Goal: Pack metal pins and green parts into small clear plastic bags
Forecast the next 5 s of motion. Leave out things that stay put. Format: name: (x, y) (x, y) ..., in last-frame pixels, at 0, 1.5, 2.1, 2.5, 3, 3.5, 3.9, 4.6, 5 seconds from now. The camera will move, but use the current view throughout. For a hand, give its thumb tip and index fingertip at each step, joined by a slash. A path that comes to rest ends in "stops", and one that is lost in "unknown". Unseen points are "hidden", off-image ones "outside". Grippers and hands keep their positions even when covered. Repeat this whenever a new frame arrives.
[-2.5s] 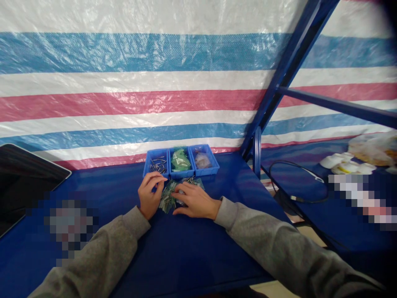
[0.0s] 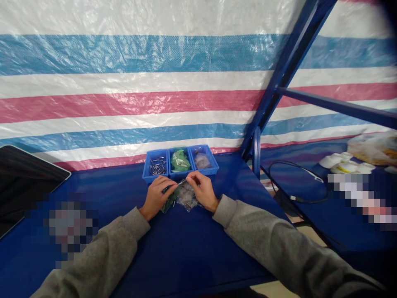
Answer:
right hand: (188, 179)/(187, 181) (185, 183)/(184, 189) (183, 186)/(182, 187) (184, 184)/(186, 193) (183, 186)/(182, 189) (183, 185)/(180, 185) (183, 185)/(181, 187) (185, 184)/(182, 186) (186, 183)/(182, 185)

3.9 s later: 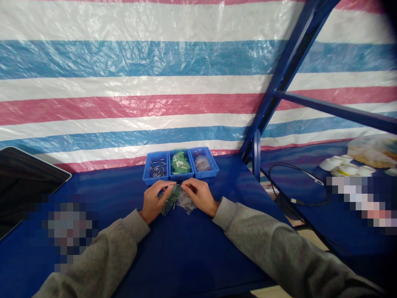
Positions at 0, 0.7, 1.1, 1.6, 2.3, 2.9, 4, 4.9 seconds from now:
left hand: (171, 188)/(175, 184) (172, 187)/(174, 185) (173, 189)/(178, 184) (174, 188)/(176, 185) (173, 188)/(172, 192) (173, 190)/(177, 188) (173, 188)/(174, 187) (172, 188)/(172, 196)
right hand: (184, 186)/(181, 188) (185, 185)/(182, 187) (186, 184)/(183, 186) (181, 192)/(179, 190) (183, 189)/(181, 190) (183, 188)/(186, 197) (184, 188)/(184, 192) (183, 189)/(183, 192)

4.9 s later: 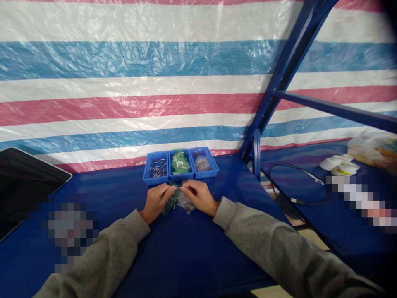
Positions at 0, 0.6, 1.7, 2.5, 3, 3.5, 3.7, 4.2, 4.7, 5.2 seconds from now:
green-tinted small plastic bag: (169, 204) (169, 204) (169, 204) (166, 201) (169, 200) (176, 192) stops
left hand: (172, 189)/(172, 196) (170, 189)/(175, 183) (164, 178)/(166, 172) (163, 181)/(167, 178) (164, 182)/(167, 179) (167, 185)/(172, 179) (174, 190)/(175, 186) (170, 186)/(170, 183) (170, 186)/(171, 184) (174, 190)/(176, 188)
right hand: (183, 189)/(183, 192) (182, 189)/(187, 198) (182, 189)/(187, 199) (175, 217)/(167, 208) (175, 208)/(174, 206) (185, 186)/(182, 188) (188, 182)/(184, 182) (192, 179)/(187, 178) (188, 186)/(183, 180) (184, 189)/(183, 190)

